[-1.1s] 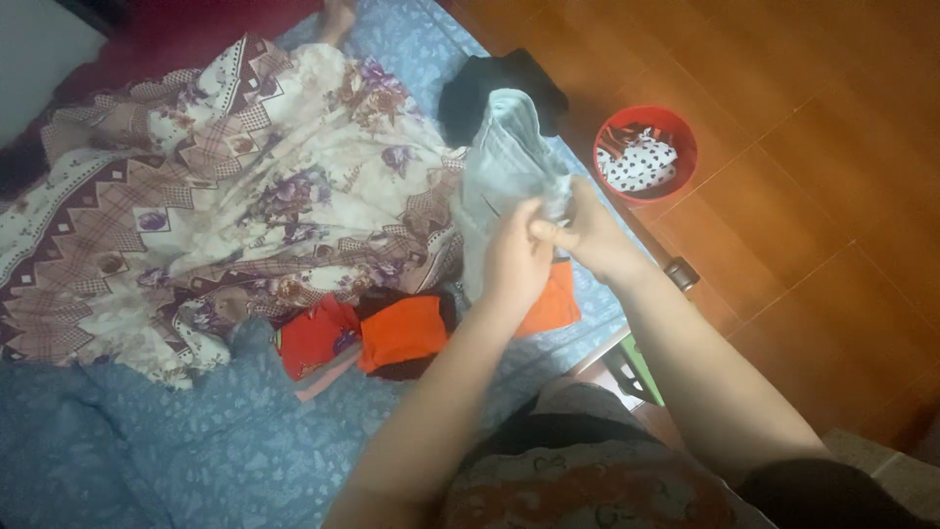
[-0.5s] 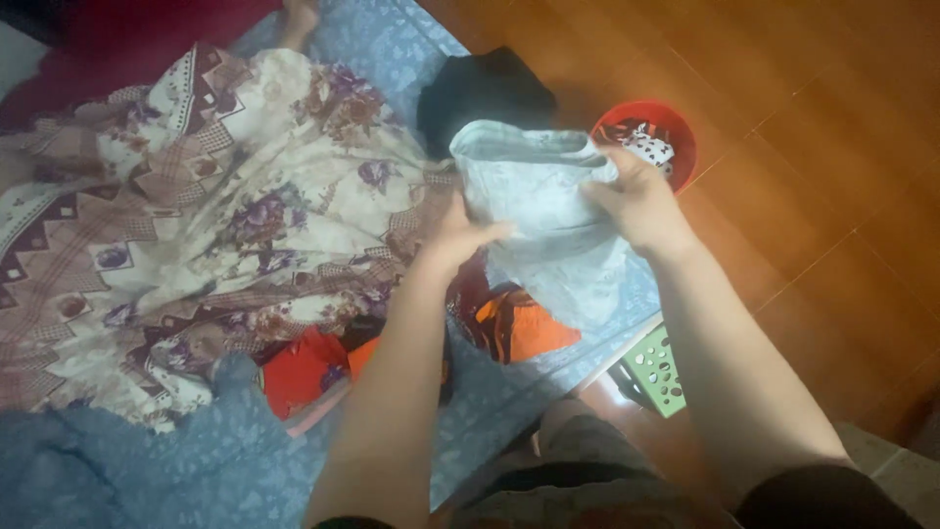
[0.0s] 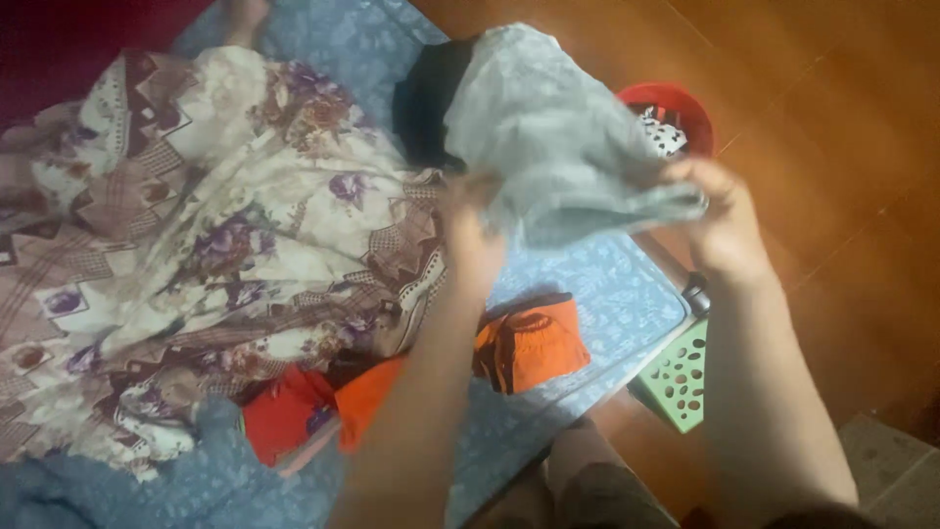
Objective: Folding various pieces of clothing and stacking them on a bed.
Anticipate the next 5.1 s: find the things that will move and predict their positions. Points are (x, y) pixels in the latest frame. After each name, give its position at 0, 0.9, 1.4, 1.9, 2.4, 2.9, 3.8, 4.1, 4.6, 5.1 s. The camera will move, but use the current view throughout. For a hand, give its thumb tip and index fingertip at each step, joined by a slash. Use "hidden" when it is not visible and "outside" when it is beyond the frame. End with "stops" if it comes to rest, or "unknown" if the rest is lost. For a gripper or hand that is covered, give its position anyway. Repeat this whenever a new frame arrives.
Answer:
pale gray-blue garment: (551, 147) (527, 242) (520, 224) (524, 185) (520, 191) (528, 208) stops
orange shorts with dark trim: (532, 345) (532, 345) (532, 345) (532, 345) (532, 345) (535, 348) (394, 407) (392, 401) (395, 407) (447, 391)
stack of orange and black clothes: (364, 400) (364, 400) (364, 400) (364, 400) (364, 400) (364, 400) (354, 386) (351, 382) (361, 373) (397, 352)
left hand: (513, 213)/(504, 185) (504, 302)/(499, 300) (490, 255)/(485, 254) (510, 226)/(509, 202) (495, 251)/(495, 225) (511, 361)/(487, 343) (365, 425)/(339, 426) (371, 427)/(372, 428) (380, 431)/(394, 422) (429, 413)/(426, 405)
right hand: (653, 214)/(659, 186) (576, 260)/(594, 244) (542, 261)/(541, 230) (521, 224)/(526, 186) (539, 240)/(538, 198) (554, 349)/(580, 324) (403, 396)/(425, 361) (395, 392)/(413, 335) (398, 414)/(396, 383) (465, 407)/(461, 371)

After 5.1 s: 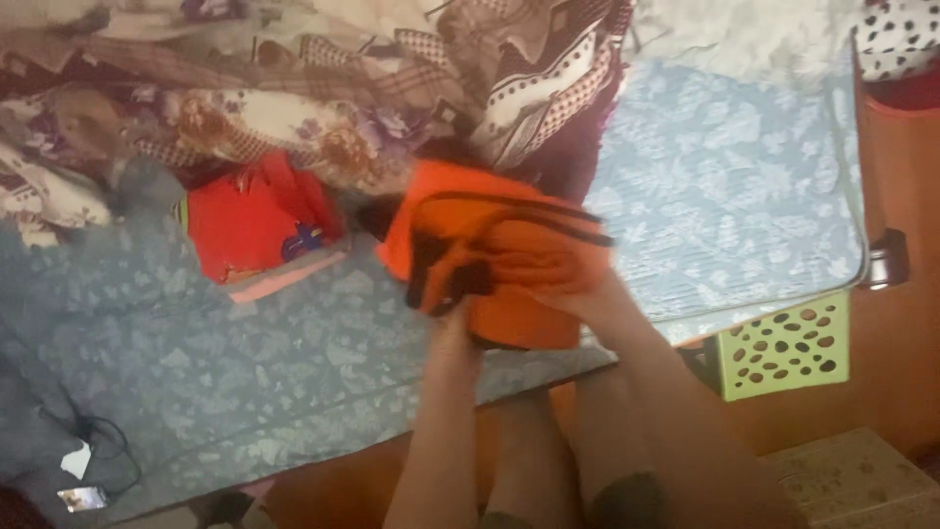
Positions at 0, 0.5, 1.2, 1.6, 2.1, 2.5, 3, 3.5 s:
orange shorts with dark trim: (502, 264) (713, 218) (682, 215) (685, 206) (692, 219) stops
stack of orange and black clothes: (448, 184) (665, 116) (645, 135) (625, 157) stops
folded red and pink clothes: (261, 223) (261, 223) (261, 223) (261, 223) (258, 215) (341, 243) (497, 248) (525, 261)
left hand: (469, 286)/(459, 273) (665, 216)/(631, 180) (617, 228)/(551, 203) (360, 232)/(361, 240) (287, 219)/(311, 210) (372, 284)/(373, 280) (515, 308)/(512, 294) (582, 297)/(535, 255)
right hand: (541, 297)/(545, 244) (729, 261)/(746, 222) (669, 234)/(754, 177) (617, 212)/(677, 157) (444, 237)/(440, 203) (443, 267)/(455, 228) (551, 285)/(565, 249) (629, 301)/(624, 274)

